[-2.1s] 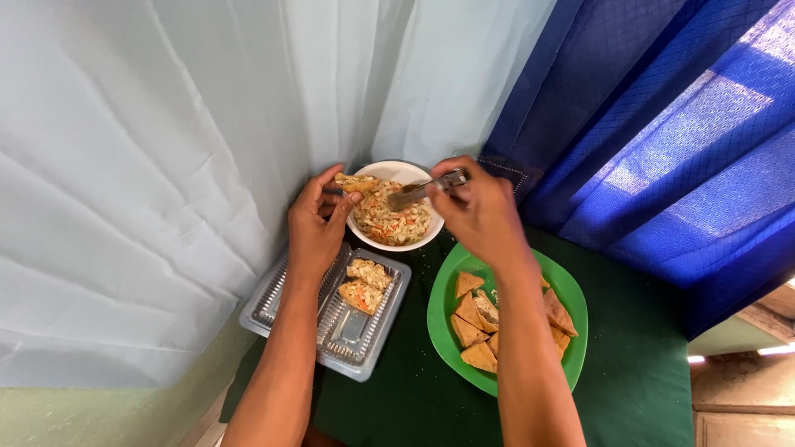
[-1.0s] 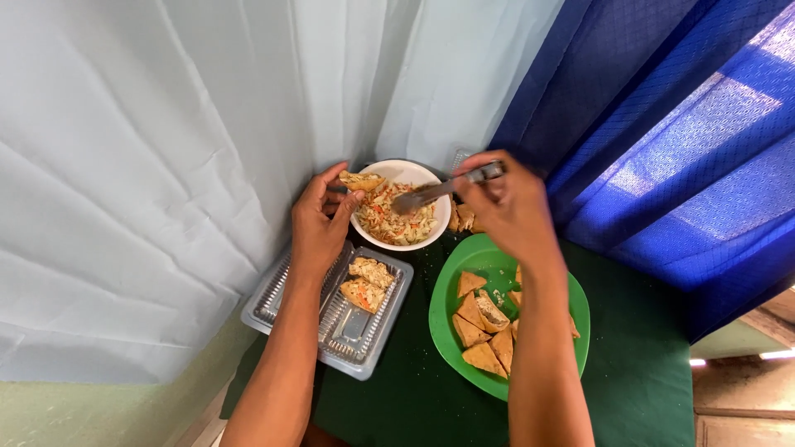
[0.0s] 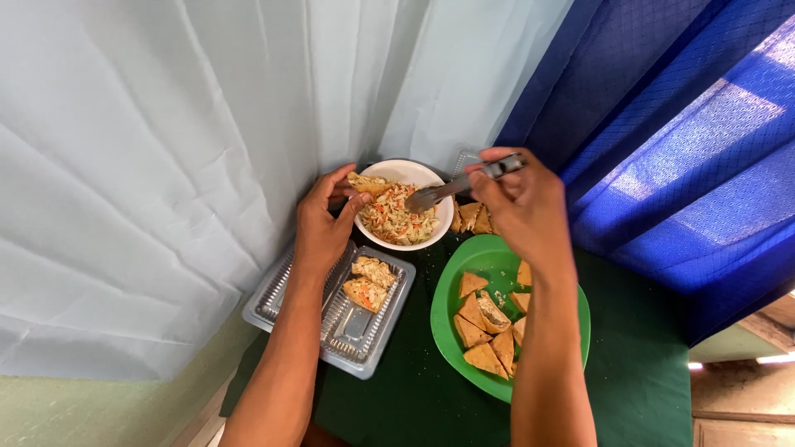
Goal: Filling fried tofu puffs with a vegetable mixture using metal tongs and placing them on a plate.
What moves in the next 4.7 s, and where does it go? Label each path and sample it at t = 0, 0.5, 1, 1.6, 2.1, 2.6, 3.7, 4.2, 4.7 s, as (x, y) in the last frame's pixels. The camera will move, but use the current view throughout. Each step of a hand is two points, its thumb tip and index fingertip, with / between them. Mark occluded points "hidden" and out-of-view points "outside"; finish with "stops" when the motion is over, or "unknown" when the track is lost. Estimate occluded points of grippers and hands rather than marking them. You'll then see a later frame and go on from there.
metal tongs: (461, 184) (465, 175) (492, 169) (452, 183) (475, 173) (463, 176) (448, 177) (450, 163) (460, 171)
fried tofu puff: (369, 185) (374, 194) (367, 183) (370, 184) (383, 197) (382, 195) (366, 182) (368, 187) (377, 192)
left hand: (368, 193)/(353, 165) (382, 208)/(372, 176) (371, 195)/(355, 167) (369, 194)/(354, 166) (385, 209)/(375, 175) (380, 209)/(374, 174) (366, 192)/(350, 163) (375, 199)/(356, 172) (378, 205)/(367, 168)
right hand: (473, 178)/(482, 156) (493, 166)/(504, 145) (510, 160)/(521, 143) (463, 176)/(473, 156) (502, 164)/(513, 143) (483, 171)/(494, 148) (462, 168)/(475, 152) (485, 149)/(496, 139) (482, 160)/(496, 143)

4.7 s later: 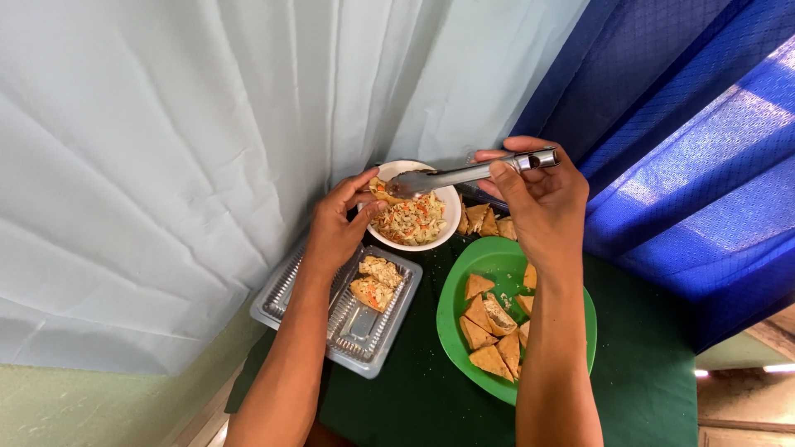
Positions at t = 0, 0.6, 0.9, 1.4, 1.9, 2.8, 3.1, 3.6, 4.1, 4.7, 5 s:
metal tongs: (470, 173) (470, 178) (499, 170) (475, 184) (503, 172) (487, 172) (461, 183) (461, 182) (447, 187) (497, 168) (463, 170)
left hand: (386, 205)/(376, 168) (386, 208)/(380, 170) (381, 203)/(371, 167) (383, 201)/(373, 169) (377, 203)/(367, 167) (378, 199)/(367, 169) (371, 192)/(355, 164) (372, 193)/(357, 164) (372, 194)/(357, 161) (379, 202)/(373, 165) (381, 203)/(375, 167)
right hand: (493, 161)/(507, 145) (491, 170)/(504, 148) (520, 163)/(534, 143) (489, 176)/(501, 157) (525, 165)/(538, 145) (512, 163)/(527, 142) (476, 174)/(488, 156) (476, 173)/(484, 158) (456, 181)/(465, 164) (524, 159)/(537, 143) (484, 163)/(499, 146)

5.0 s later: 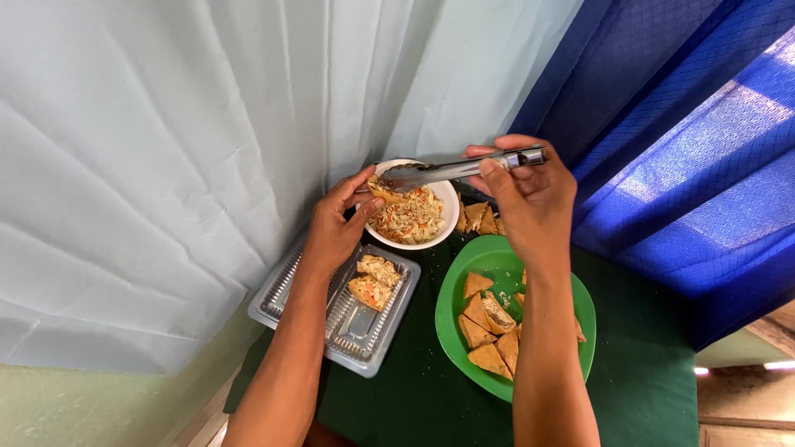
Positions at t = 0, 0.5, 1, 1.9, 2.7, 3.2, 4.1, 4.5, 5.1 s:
metal tongs: (461, 168) (466, 170) (464, 170) (479, 171) (450, 182) (491, 167) (484, 170) (487, 170) (456, 177)
left hand: (380, 201)/(374, 166) (381, 203)/(373, 165) (381, 203)/(374, 167) (382, 203)/(370, 172) (377, 194)/(359, 169) (384, 205)/(368, 174) (383, 204)/(371, 173) (384, 205)/(373, 174) (373, 191)/(355, 165)
right hand: (482, 160)/(496, 143) (487, 162)/(502, 143) (486, 162)/(501, 143) (501, 163)/(515, 143) (463, 176)/(473, 160) (518, 158)/(532, 140) (514, 157)/(525, 141) (519, 155)/(529, 142) (476, 165)/(486, 153)

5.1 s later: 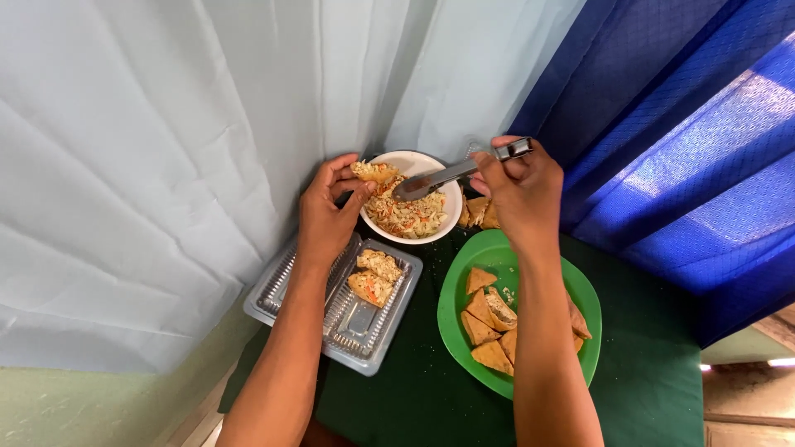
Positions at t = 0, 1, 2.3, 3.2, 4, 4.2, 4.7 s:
metal tongs: (460, 169) (504, 158) (508, 152) (496, 156) (485, 161) (483, 155) (459, 162)
right hand: (481, 156)/(492, 144) (536, 146)/(548, 129) (545, 141)/(558, 126) (536, 143)/(549, 127) (519, 147)/(531, 130) (519, 143)/(533, 128) (490, 151)/(502, 139)

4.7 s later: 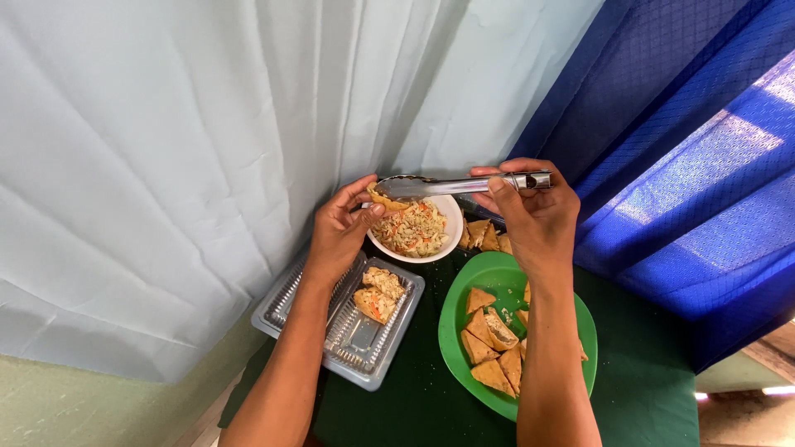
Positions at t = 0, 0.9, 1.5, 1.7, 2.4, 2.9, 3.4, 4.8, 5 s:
metal tongs: (462, 185) (479, 171) (475, 176) (458, 181) (484, 182) (492, 188) (467, 195) (446, 204) (458, 202)
right hand: (491, 176)/(501, 165) (521, 162)/(528, 154) (517, 165)/(521, 163) (497, 168)/(502, 167) (526, 167)/(527, 170) (531, 172)/(534, 172) (484, 182)/(496, 175) (462, 189)/(470, 183) (470, 193)/(477, 180)

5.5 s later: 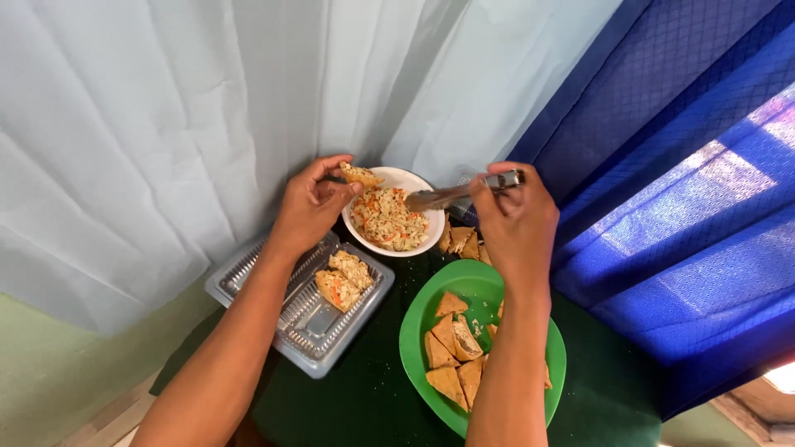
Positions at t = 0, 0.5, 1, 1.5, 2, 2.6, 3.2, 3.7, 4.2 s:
metal tongs: (462, 191) (462, 192) (440, 184) (462, 186) (438, 191) (447, 188) (490, 182) (472, 172) (453, 182)
fried tofu puff: (359, 176) (359, 176) (362, 176) (362, 177) (361, 177) (361, 177) (370, 184) (373, 187) (374, 194)
left hand: (359, 189)/(347, 158) (358, 186)/(349, 158) (359, 185)/(349, 158) (358, 187)/(348, 159) (359, 187)/(349, 159) (358, 189)/(351, 157) (367, 197)/(365, 164) (366, 202)/(366, 169) (370, 201)/(372, 172)
right hand: (471, 186)/(484, 173) (474, 179)/(491, 175) (462, 172)/(475, 164) (476, 178)/(489, 166) (452, 185)/(459, 171) (459, 179)/(473, 168) (515, 173)/(526, 164) (507, 164)/(521, 154) (499, 170)/(501, 170)

